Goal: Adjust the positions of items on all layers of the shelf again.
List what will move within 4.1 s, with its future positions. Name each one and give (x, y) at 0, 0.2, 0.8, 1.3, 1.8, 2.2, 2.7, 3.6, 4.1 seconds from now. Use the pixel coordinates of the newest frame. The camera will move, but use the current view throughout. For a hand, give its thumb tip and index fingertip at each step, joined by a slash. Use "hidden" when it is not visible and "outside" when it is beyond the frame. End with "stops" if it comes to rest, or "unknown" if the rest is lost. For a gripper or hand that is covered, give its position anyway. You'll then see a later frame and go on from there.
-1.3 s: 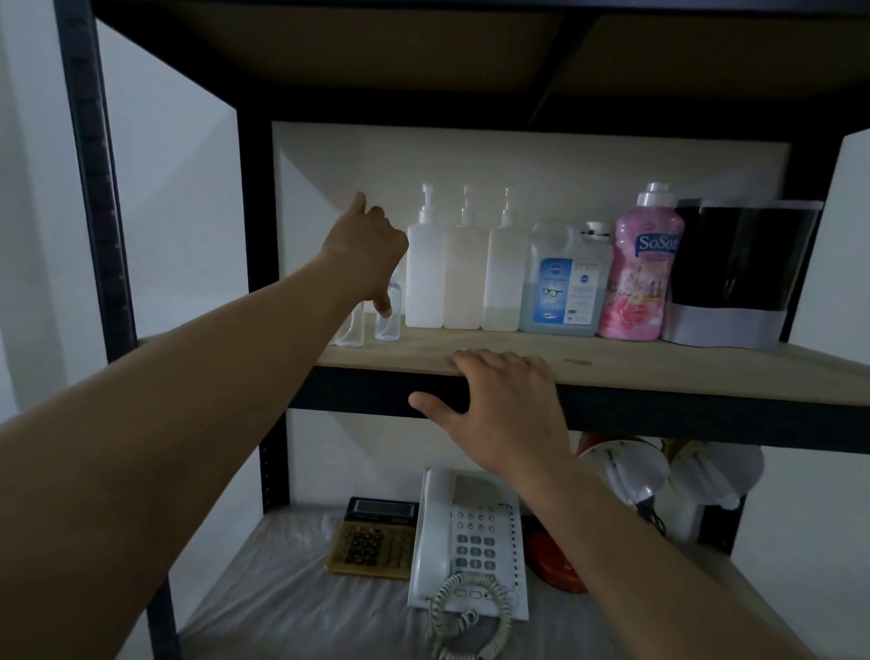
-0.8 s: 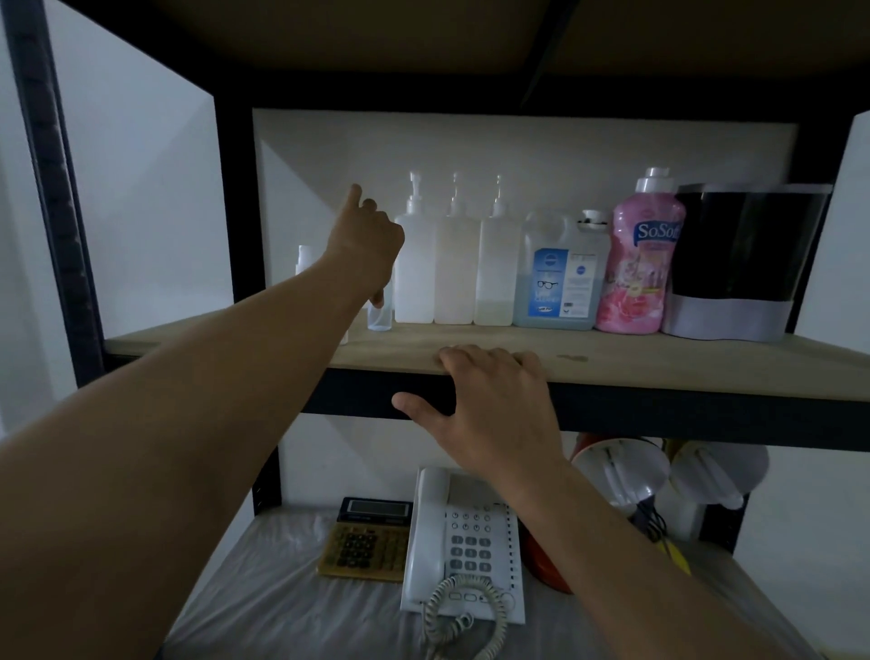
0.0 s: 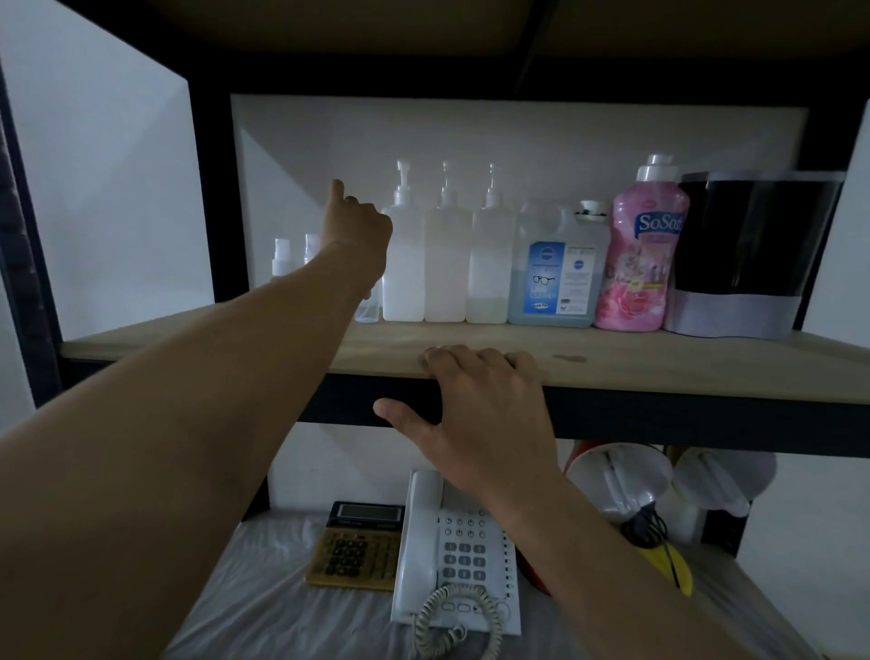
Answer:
left hand: (372, 287)/(362, 248) (370, 289)/(360, 254) (371, 291)/(362, 253) (364, 271)/(358, 225) (365, 275)/(354, 227) (359, 272)/(354, 222) (372, 235)/(363, 209) (314, 311)/(343, 214) (319, 303)/(349, 213)
right hand: (378, 395)/(430, 376) (378, 395)/(432, 379) (378, 394)/(430, 378) (377, 394)/(430, 378) (377, 395)/(431, 380) (379, 396)/(433, 381) (378, 396)/(428, 374) (373, 397)/(426, 357) (373, 398)/(424, 358)

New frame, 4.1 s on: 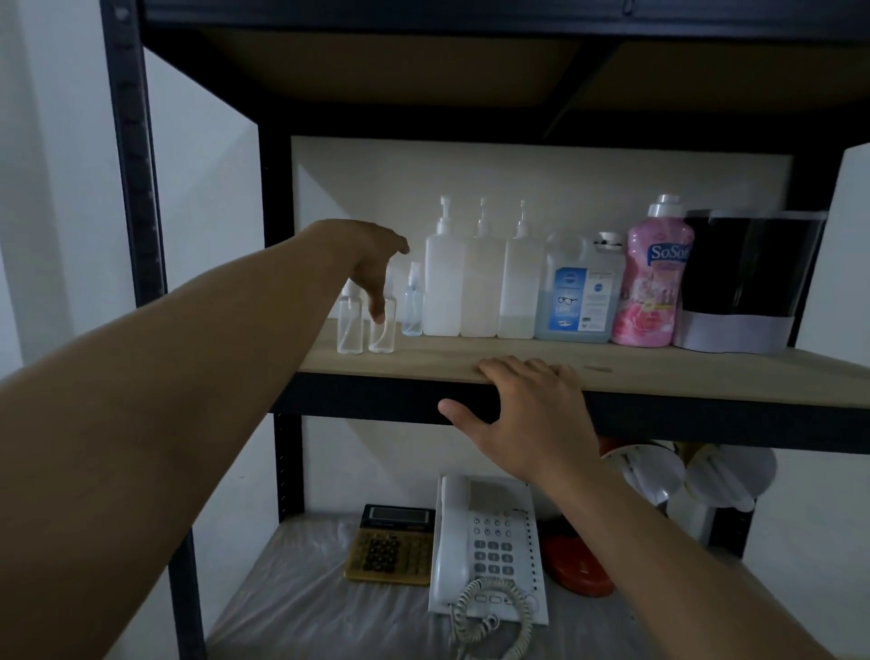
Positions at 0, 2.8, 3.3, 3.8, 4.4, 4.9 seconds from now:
small clear spray bottle: (382, 318) hidden (390, 302) stops
small clear spray bottle: (349, 320) (349, 320) (349, 320) (350, 311) (362, 303) (368, 301)
right hand: (443, 399)/(476, 367) (445, 396)/(476, 378) (422, 394)/(466, 374) (425, 394)/(468, 375) stops

